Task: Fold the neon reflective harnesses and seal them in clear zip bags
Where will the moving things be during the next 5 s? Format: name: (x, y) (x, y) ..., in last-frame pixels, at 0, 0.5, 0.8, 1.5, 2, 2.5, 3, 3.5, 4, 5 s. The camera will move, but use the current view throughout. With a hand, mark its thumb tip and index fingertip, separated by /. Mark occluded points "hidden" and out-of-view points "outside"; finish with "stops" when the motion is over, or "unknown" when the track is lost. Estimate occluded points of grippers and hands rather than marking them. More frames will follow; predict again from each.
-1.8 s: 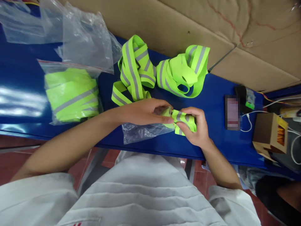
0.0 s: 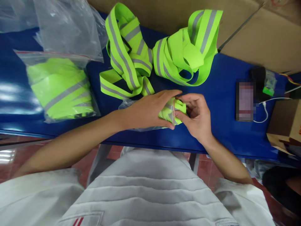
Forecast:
folded neon reflective harness: (170, 112) (167, 110) (168, 108) (164, 112) (161, 111) (159, 129) (155, 126) (154, 126) (148, 132) (156, 123)
clear zip bag: (148, 119) (151, 120) (154, 118) (153, 122) (155, 119) (158, 129) (155, 123) (155, 123) (150, 129) (158, 118)
left hand: (173, 128)/(182, 94) (182, 122)/(180, 89) (184, 123)/(181, 84) (182, 127)/(185, 85) (182, 127)/(184, 82) (187, 113)/(184, 89) (179, 99)/(176, 96) (181, 99)/(176, 95) (178, 94)/(174, 98) (182, 101)/(175, 101)
right hand: (174, 113)/(181, 99) (179, 112)/(177, 101) (185, 111)/(187, 109) (175, 137)/(169, 122) (170, 131)/(170, 104) (170, 126)/(166, 114) (179, 124)/(177, 121) (178, 122)/(174, 108) (168, 128)/(162, 120) (186, 118)/(181, 110)

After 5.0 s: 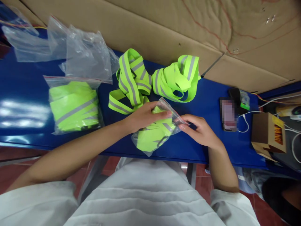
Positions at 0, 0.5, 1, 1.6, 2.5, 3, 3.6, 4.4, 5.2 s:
folded neon reflective harness: (154, 132) (153, 138) (154, 131) (157, 129) (160, 126) (161, 133) (162, 135) (162, 128) (164, 133)
clear zip bag: (156, 129) (155, 134) (157, 127) (158, 125) (162, 122) (162, 129) (163, 130) (163, 125) (165, 131)
left hand: (175, 114)/(170, 114) (178, 122)/(173, 121) (174, 108)/(168, 114) (169, 101)/(167, 108) (165, 95)/(169, 106) (170, 104)/(173, 113) (171, 106)/(173, 113) (163, 95)/(166, 101) (171, 109)/(165, 111)
right hand: (179, 128)/(176, 121) (173, 135)/(172, 137) (185, 125)/(187, 126) (183, 118)/(186, 122) (184, 118)/(187, 120) (182, 118)/(184, 122) (179, 119)/(180, 121) (188, 113)/(188, 117) (184, 117)/(183, 119)

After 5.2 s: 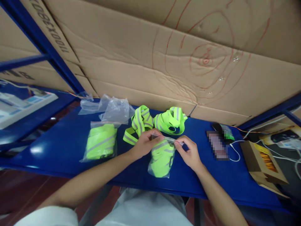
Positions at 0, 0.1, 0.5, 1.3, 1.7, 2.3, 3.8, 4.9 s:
folded neon reflective harness: (162, 158) (161, 161) (162, 165) (166, 169) (166, 172) (166, 177) (63, 150) (75, 142)
clear zip bag: (162, 156) (162, 159) (162, 163) (165, 166) (165, 169) (165, 174) (63, 149) (75, 141)
neon reflective harness with black buckle: (140, 123) (140, 123) (140, 123) (140, 123) (140, 123) (140, 123) (140, 123) (148, 135)
left hand: (165, 139)/(162, 141) (166, 140)/(163, 142) (167, 144)/(166, 145) (168, 144)/(169, 146) (169, 147)/(170, 148) (170, 151)/(171, 152) (60, 138)/(55, 135) (150, 124)/(149, 125)
right hand: (175, 145)/(176, 147) (175, 145)/(176, 147) (173, 149)/(175, 151) (173, 149)/(175, 151) (172, 151)/(172, 151) (170, 151)/(171, 154) (164, 157)/(161, 155) (169, 149)/(168, 137)

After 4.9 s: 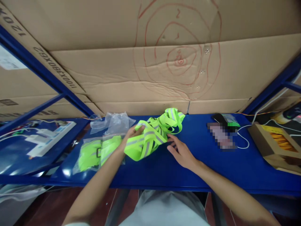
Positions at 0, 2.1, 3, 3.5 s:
neon reflective harness with black buckle: (147, 138) (166, 154) (171, 150) (172, 153)
right hand: (167, 146)/(166, 136) (175, 143)/(169, 135) (167, 152)/(167, 144) (167, 152)/(166, 148)

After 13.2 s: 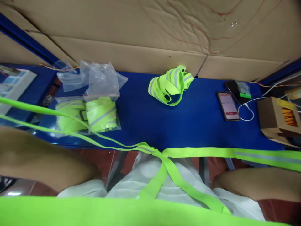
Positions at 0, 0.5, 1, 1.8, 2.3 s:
neon reflective harness with black buckle: hidden (169, 131) (168, 132) (165, 130) (168, 140)

